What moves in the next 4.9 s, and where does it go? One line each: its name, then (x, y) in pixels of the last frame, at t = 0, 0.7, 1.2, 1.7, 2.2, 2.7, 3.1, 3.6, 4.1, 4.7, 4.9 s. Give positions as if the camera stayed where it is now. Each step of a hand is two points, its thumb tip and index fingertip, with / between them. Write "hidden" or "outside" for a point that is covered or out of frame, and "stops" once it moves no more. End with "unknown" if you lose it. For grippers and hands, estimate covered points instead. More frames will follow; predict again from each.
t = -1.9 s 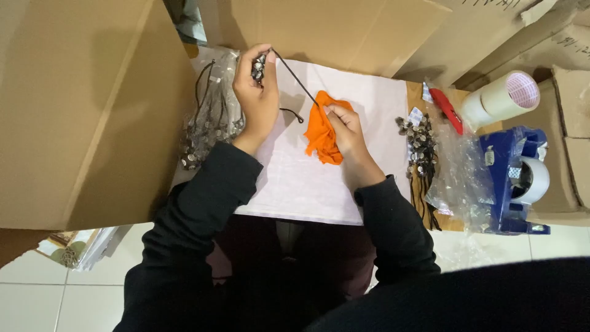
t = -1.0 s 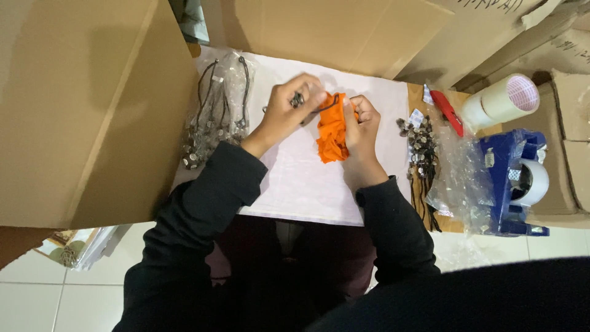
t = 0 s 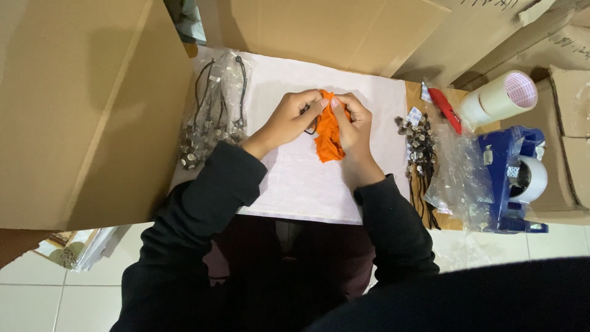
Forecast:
orange cloth: (329, 128) (337, 121) (331, 124) (339, 119) (332, 123) (329, 127) (329, 126) (337, 120) (329, 127) stops
left hand: (325, 101)/(321, 117) (321, 96)/(320, 111) (323, 102)/(318, 119) (322, 107)/(313, 123) (321, 105)/(318, 118) (325, 102)/(332, 100) (327, 103)/(331, 105) (319, 101)/(326, 108) (324, 101)/(325, 112) stops
right hand: (332, 99)/(325, 102) (360, 93)/(348, 94) (344, 96)/(339, 90) (366, 91)/(362, 85) (340, 98)/(339, 89) (338, 99)/(333, 93) (343, 98)/(338, 94) (360, 89)/(355, 87) (336, 100)/(335, 95) (354, 93)/(350, 89) (343, 96)/(343, 90)

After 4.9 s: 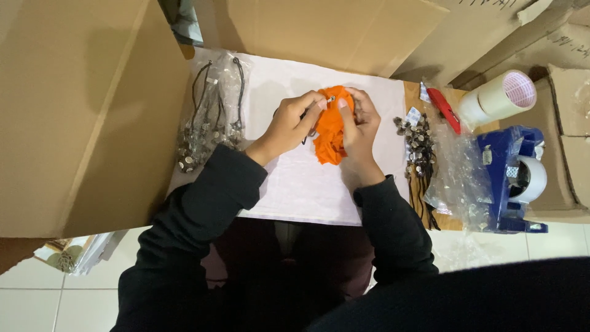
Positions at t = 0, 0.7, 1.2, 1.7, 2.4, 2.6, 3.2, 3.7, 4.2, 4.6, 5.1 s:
left hand: (321, 104)/(326, 114) (321, 104)/(326, 113) (328, 112)/(329, 104) (326, 106)/(335, 102) (319, 104)/(324, 102) (319, 104)/(325, 105) (322, 104)/(324, 109) (326, 109)/(326, 108) (321, 100)/(322, 111) (323, 102)/(321, 119) (321, 100)/(321, 118)
right hand: (342, 98)/(341, 91) (354, 93)/(347, 90) (335, 99)/(330, 99) (337, 99)/(330, 104) (333, 101)/(330, 101) (333, 102)/(327, 104) (335, 101)/(328, 103) (334, 101)/(327, 106) (345, 96)/(336, 97) (336, 102)/(330, 100) (331, 104)/(326, 97)

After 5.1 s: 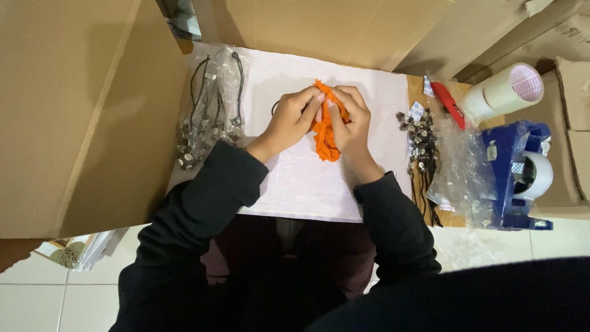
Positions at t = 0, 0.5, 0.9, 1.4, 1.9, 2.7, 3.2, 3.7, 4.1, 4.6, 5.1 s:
orange cloth: (325, 124) (327, 125) (333, 119) (334, 119) (345, 112) (350, 112) (330, 128) stops
dark cord necklace with metallic beads: (304, 111) (305, 113) (304, 122) (300, 131) (298, 128) (300, 134) (304, 108) (302, 124) (314, 120) (311, 114) (312, 113)
left hand: (321, 95)/(321, 114) (323, 98)/(327, 111) (316, 90)/(324, 102) (308, 84)/(316, 94) (308, 81)/(309, 84) (304, 107)/(307, 104) (319, 90)/(322, 86) (303, 81)/(309, 74) (322, 90)/(327, 85) (327, 96)/(332, 91) (329, 99)/(333, 95)
right hand: (332, 99)/(327, 92) (341, 97)/(332, 94) (351, 90)/(340, 88) (353, 88)/(345, 86) (380, 84)/(371, 80) (382, 80)/(383, 71) (315, 119)/(313, 99) (332, 95)/(325, 92) (349, 95)/(361, 82) (336, 98)/(332, 98) (335, 96)/(332, 89)

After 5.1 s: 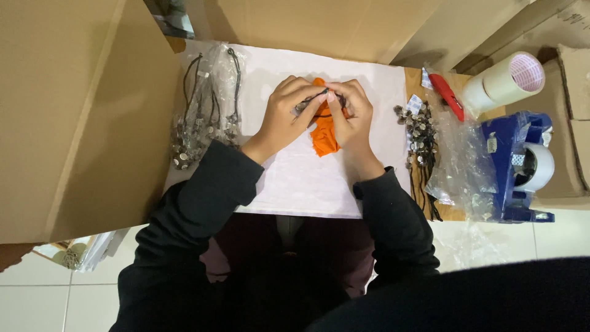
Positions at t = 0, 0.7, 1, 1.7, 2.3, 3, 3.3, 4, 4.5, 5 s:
dark cord necklace with metallic beads: (306, 109) (309, 112) (309, 112) (314, 116) (305, 111) (301, 114) (302, 112) (307, 125) (310, 124) (301, 115)
left hand: (323, 94)/(327, 90) (323, 97)/(325, 96) (321, 95)/(324, 94) (317, 91)/(322, 91) (323, 97)/(332, 92) (326, 104)/(325, 102) (325, 100)/(322, 102) (320, 95)/(320, 90) (328, 98)/(335, 91) (305, 55)/(310, 43)
right hand: (330, 91)/(326, 84) (331, 97)/(329, 93) (330, 97)/(329, 94) (325, 95)/(325, 94) (338, 93)/(332, 86) (335, 98)/(330, 95) (339, 97)/(334, 93) (332, 97)/(325, 96) (308, 117)/(313, 118) (298, 128)/(296, 127)

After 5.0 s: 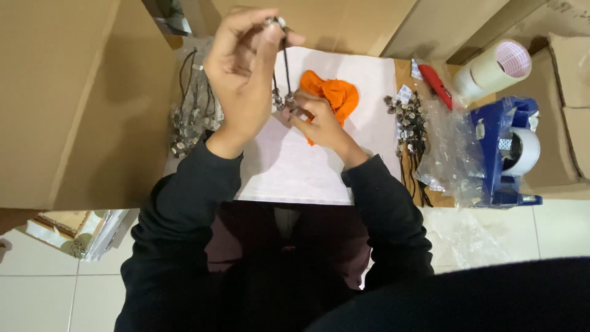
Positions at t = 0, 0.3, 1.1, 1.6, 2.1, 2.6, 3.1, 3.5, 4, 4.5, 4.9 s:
dark cord necklace with metallic beads: (283, 97) (289, 102) (349, 141) (370, 114) (359, 116) (336, 89) (330, 119) (328, 112) (342, 117) (344, 121) (347, 119)
long clear plastic sleeve: hidden hidden hidden hidden (462, 158) (462, 46) (297, 63) (292, 52) (312, 19) (296, 18) (310, 18)
left hand: (272, 29)/(276, 17) (278, 6)/outside (432, 66)/(438, 60) (434, 147)/(453, 131) (460, 169)/(478, 170) outside/(445, 3) (270, 14)/(272, 21) (273, 28)/(267, 14) (310, 41)/(309, 34) (294, 31)/(298, 27) (324, 55)/(319, 47)
right hand: (286, 114)/(284, 114) (283, 122)/(285, 107) (337, 108)/(331, 119) (368, 87)/(357, 106) (366, 81)/(352, 104) (306, 83)/(300, 83) (334, 85)/(313, 101) (301, 91)/(314, 104) (324, 88)/(324, 83) (331, 86)/(335, 94) (340, 79)/(339, 84)

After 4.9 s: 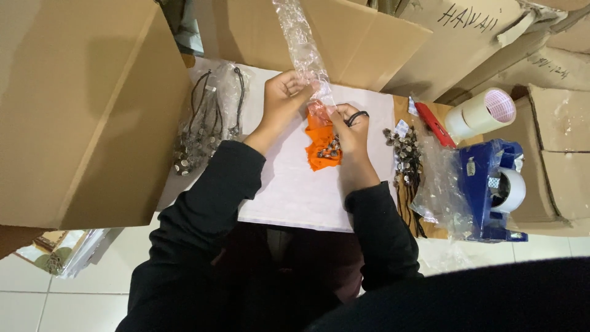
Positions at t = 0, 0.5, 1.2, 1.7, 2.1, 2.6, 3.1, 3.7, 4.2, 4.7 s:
dark cord necklace with metallic beads: (334, 145) (335, 144) (345, 134) (345, 140) (401, 140) (404, 138) (498, 152) (506, 143) (508, 145) (457, 113)
long clear plastic sleeve: (304, 51) (295, 50) (282, 58) (277, 47) (327, 117) (362, 123) (374, 131) (372, 109) (356, 102) (371, 107)
left hand: (316, 85)/(311, 77) (314, 81)/(308, 74) (309, 89)/(301, 81) (325, 98)/(317, 84) (323, 188)/(322, 174) (362, 132)/(364, 129) (405, 141)/(385, 139) (419, 115)/(404, 122) (412, 129)/(409, 142) (392, 119)/(410, 110)
right hand: (329, 108)/(328, 112) (333, 105)/(331, 109) (362, 97)/(346, 106) (331, 115)/(334, 115) (376, 86)/(379, 99) (423, 63)/(414, 68) outside/(581, 124) outside/(585, 109) outside (567, 64)/(524, 72)

